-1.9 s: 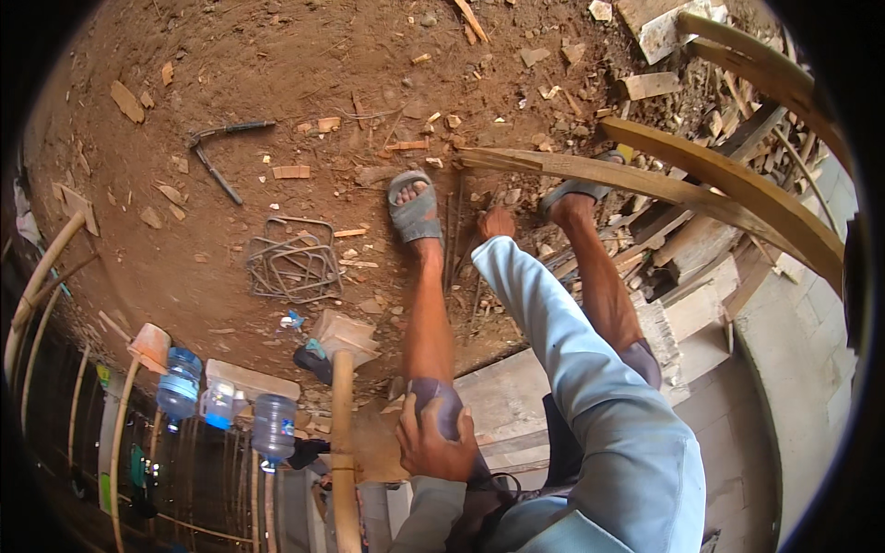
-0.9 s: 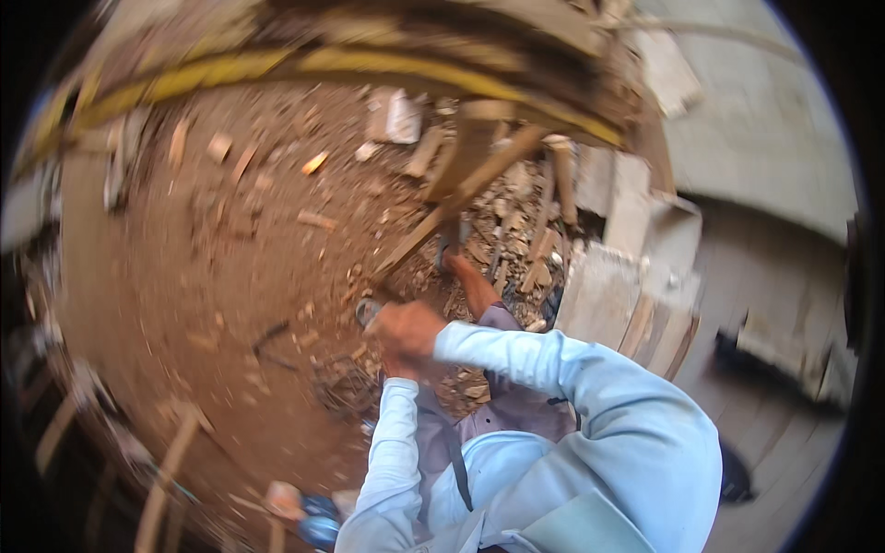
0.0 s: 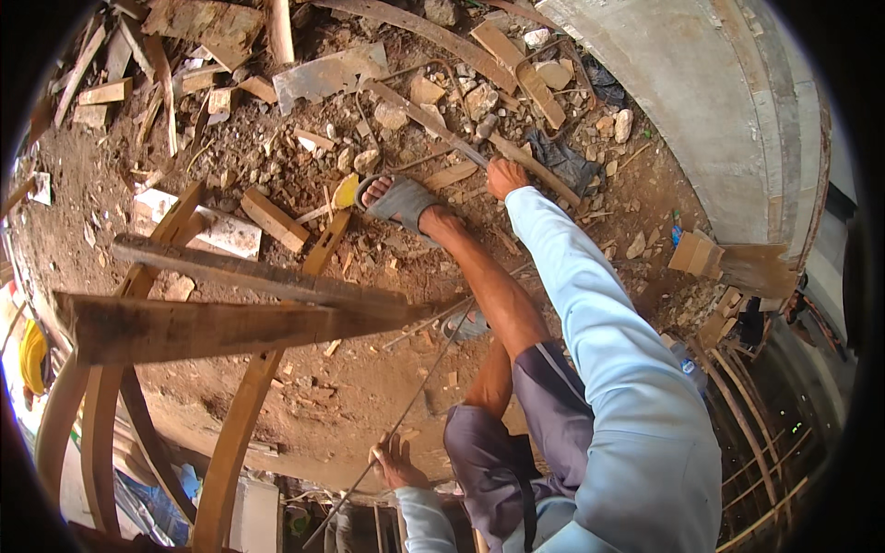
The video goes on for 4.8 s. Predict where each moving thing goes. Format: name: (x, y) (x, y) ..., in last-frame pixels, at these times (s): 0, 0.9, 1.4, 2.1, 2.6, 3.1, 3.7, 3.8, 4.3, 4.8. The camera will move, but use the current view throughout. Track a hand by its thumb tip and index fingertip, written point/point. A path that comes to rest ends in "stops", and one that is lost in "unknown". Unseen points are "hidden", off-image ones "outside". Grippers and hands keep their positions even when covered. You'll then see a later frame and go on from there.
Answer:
thin steel rebar rod: (401, 419) hidden outside outside outside outside (190, 545) (186, 541) (190, 547) (199, 546)
rebar bending lever with silver pipe handle: (463, 147) (565, 209) (459, 162) (533, 47) hidden (119, 544) (94, 508) (87, 498) hidden hidden
right hand: (491, 176)/(496, 168) (642, 257)/(654, 213) (625, 205)/(632, 139) (682, 130)/(705, 88) unknown

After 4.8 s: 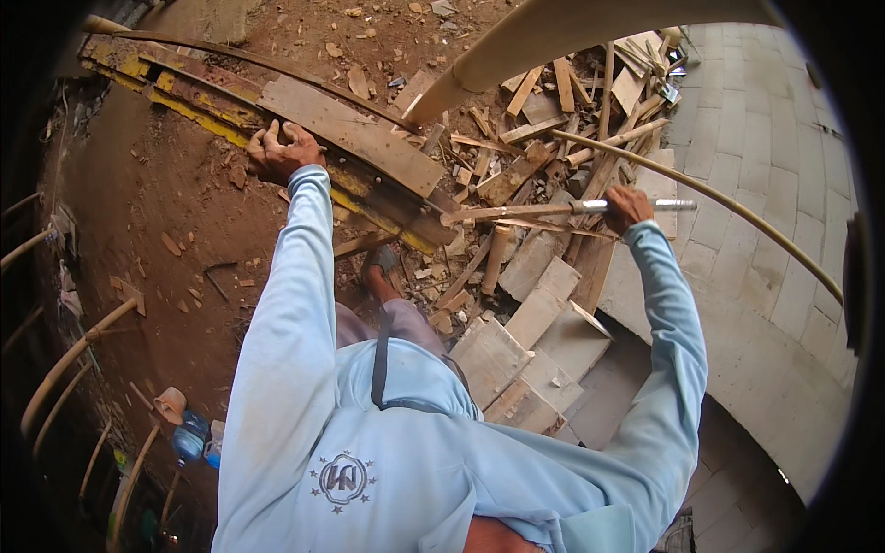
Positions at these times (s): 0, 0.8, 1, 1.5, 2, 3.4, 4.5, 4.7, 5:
thin steel rebar rod: (283, 138) (282, 142) (285, 138) (299, 133) (300, 138) (308, 142) (325, 141) (303, 141) hidden
rebar bending lever with silver pipe handle: (573, 207) (549, 166) (546, 167) (558, 162) (557, 166) (552, 172) (455, 326) (464, 302) (492, 299)
left hand: (285, 125)/(276, 125) (284, 128)/(274, 126) (284, 128)/(270, 127) (282, 121)/(268, 121) (281, 126)/(268, 125) (282, 125)/(268, 125) (298, 111)/(286, 111) (284, 130)/(274, 129) (426, 216)/(409, 197)
right hand: (610, 205)/(611, 200) (578, 147)/(571, 135) (577, 148)/(572, 140) (590, 139)/(584, 134) (590, 141)/(586, 135) (596, 143)/(595, 135) (462, 360)/(470, 369) (477, 350)/(487, 353) (481, 330)/(487, 337)

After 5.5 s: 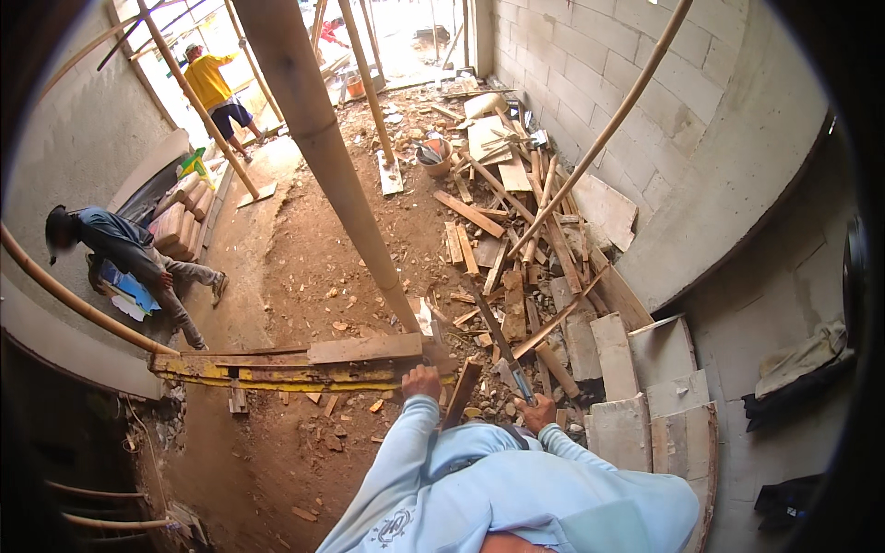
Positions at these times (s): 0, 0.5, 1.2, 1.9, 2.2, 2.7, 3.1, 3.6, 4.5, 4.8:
thin steel rebar rod: hidden hidden (341, 315) (420, 357) (458, 354) (461, 356) (469, 354) (475, 355) (464, 358) (458, 357)
rebar bending lever with silver pipe handle: (512, 362) (522, 354) (489, 302) (514, 303) (529, 299) (531, 301) (523, 295) (515, 304) (512, 284) (482, 276)
left hand: (435, 369)/(428, 376) (418, 327)/(411, 327) (116, 305)/(132, 289) (299, 365)/(303, 367) (340, 372)/(343, 374) (354, 377)/(353, 373) (351, 377)/(350, 371) (355, 381)/(354, 370) (365, 373)/(361, 376) (362, 373)/(359, 374)
right hand: (516, 401)/(531, 408) (526, 392)/(537, 396) (486, 342)/(495, 334) (518, 349)/(531, 348) (542, 338)/(557, 335) (548, 335)/(565, 332) (545, 331)/(561, 327) (545, 340)/(559, 336) (526, 265)/(521, 256) (491, 249)/(484, 244)

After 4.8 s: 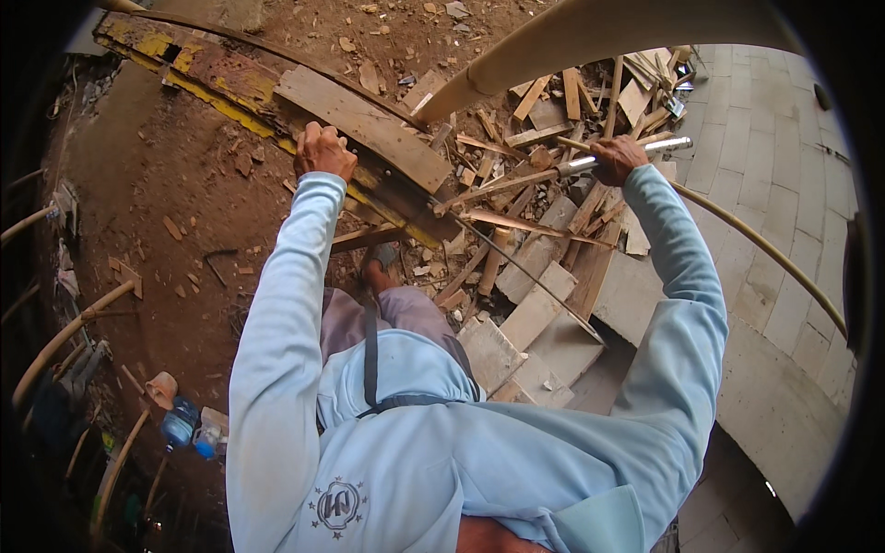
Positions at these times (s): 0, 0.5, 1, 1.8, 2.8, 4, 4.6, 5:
thin steel rebar rod: (463, 223) (459, 221) (463, 228) (424, 244) (425, 265) (358, 262) (364, 279) (338, 367)
rebar bending lever with silver pipe handle: (561, 170) (544, 143) (544, 163) (528, 273) (533, 265) (475, 284) (489, 287) (432, 315)
left hand: (339, 143)/(334, 142) (340, 141)/(333, 140) (336, 145)/(328, 140) (339, 140)/(334, 135) (412, 369)/(407, 388) (301, 329)/(291, 339) (322, 345)/(323, 349) (306, 426)/(312, 417)
right hand: (598, 165)/(599, 154) (576, 127)/(575, 121) (616, 137)/(612, 129) (569, 309)/(576, 306) (586, 317)/(589, 314) (493, 346)/(497, 352) (510, 358)/(518, 361) (406, 363)/(415, 366)

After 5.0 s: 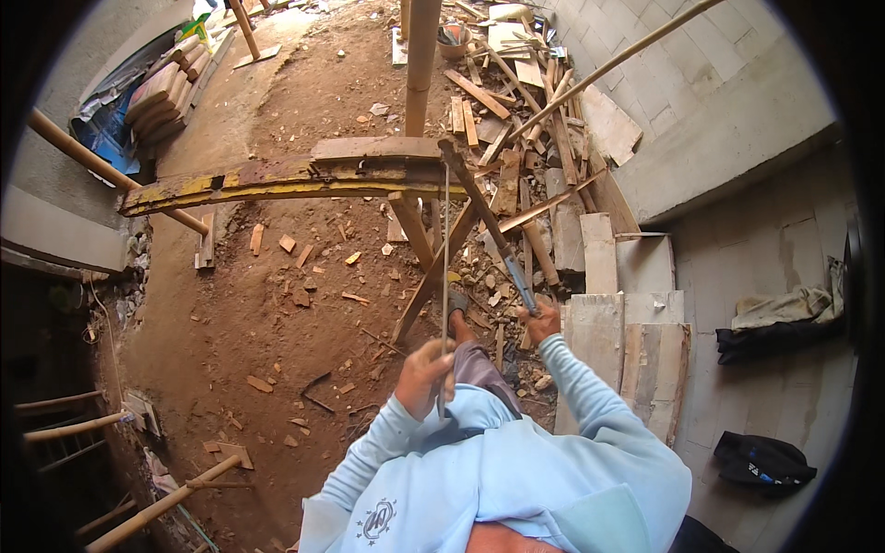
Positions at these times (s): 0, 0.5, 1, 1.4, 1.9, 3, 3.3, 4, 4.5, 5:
thin steel rebar rod: (445, 263) (426, 240) (269, 181) (269, 132) (349, 195) (371, 142) (366, 154) (463, 166) (344, 173) (297, 229)
rebar bending lever with silver pipe handle: (506, 256) (528, 223) (488, 241) (498, 251) (501, 274) (484, 258) (485, 252) (490, 234) (503, 252) (544, 236)
left hand: (451, 355)/(454, 352) (419, 310)/(432, 309) (165, 244)/(180, 207) (110, 84)/(144, 86) (240, 217)/(272, 232) (274, 136)/(300, 149) (268, 136)/(300, 133) (427, 167)/(436, 164) (309, 105)/(327, 120) (419, 175)/(410, 175)
right hand: (517, 310)/(527, 313) (518, 298)/(527, 307) (496, 311)/(507, 314) (506, 314)/(517, 317) (516, 339)/(526, 339) (494, 324)/(506, 332) (509, 302)/(503, 333) (510, 286)/(515, 319) (510, 306)/(525, 318) (533, 299)/(549, 297)

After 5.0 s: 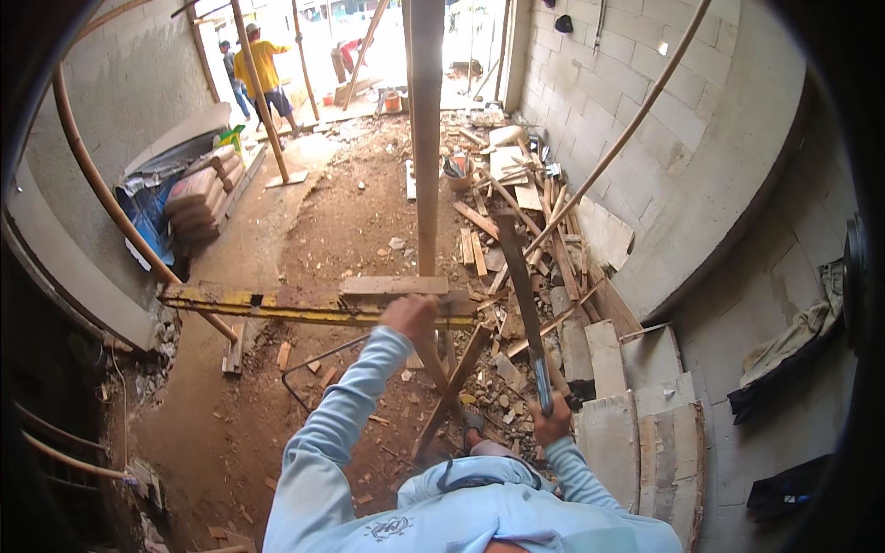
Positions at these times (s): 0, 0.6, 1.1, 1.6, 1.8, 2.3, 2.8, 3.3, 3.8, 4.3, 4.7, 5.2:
thin steel rebar rod: (332, 351) (438, 326) (456, 301) (459, 305) (461, 313) (460, 310) (466, 312) (470, 311) (470, 311) (472, 314) (465, 323) (472, 315)
rebar bending lever with silver pipe handle: (536, 354) (515, 287) (518, 252) (503, 259) (495, 269) (534, 265) (539, 256) (497, 249) (490, 252) (499, 259) (505, 267) (555, 327)
left hand: (429, 313)/(422, 312) (409, 314)/(385, 298) (385, 324)/(383, 332) (389, 332)/(387, 338) (386, 339)/(388, 347) (395, 318)/(398, 340) (392, 319)/(398, 341) (392, 321)/(396, 339) (392, 320)/(397, 339) (390, 322)/(395, 342) (386, 325)/(392, 343) (392, 316)/(397, 335)
right hand: (530, 408)/(545, 404) (520, 358)/(528, 359) (531, 304)/(540, 304) (521, 295)/(535, 295) (517, 303)/(533, 303) (548, 298)/(558, 294) (550, 251)/(549, 245) (504, 227)/(500, 225) (494, 229)/(490, 227) (510, 225)/(505, 221) (520, 226)/(515, 224) (589, 326)/(593, 319)

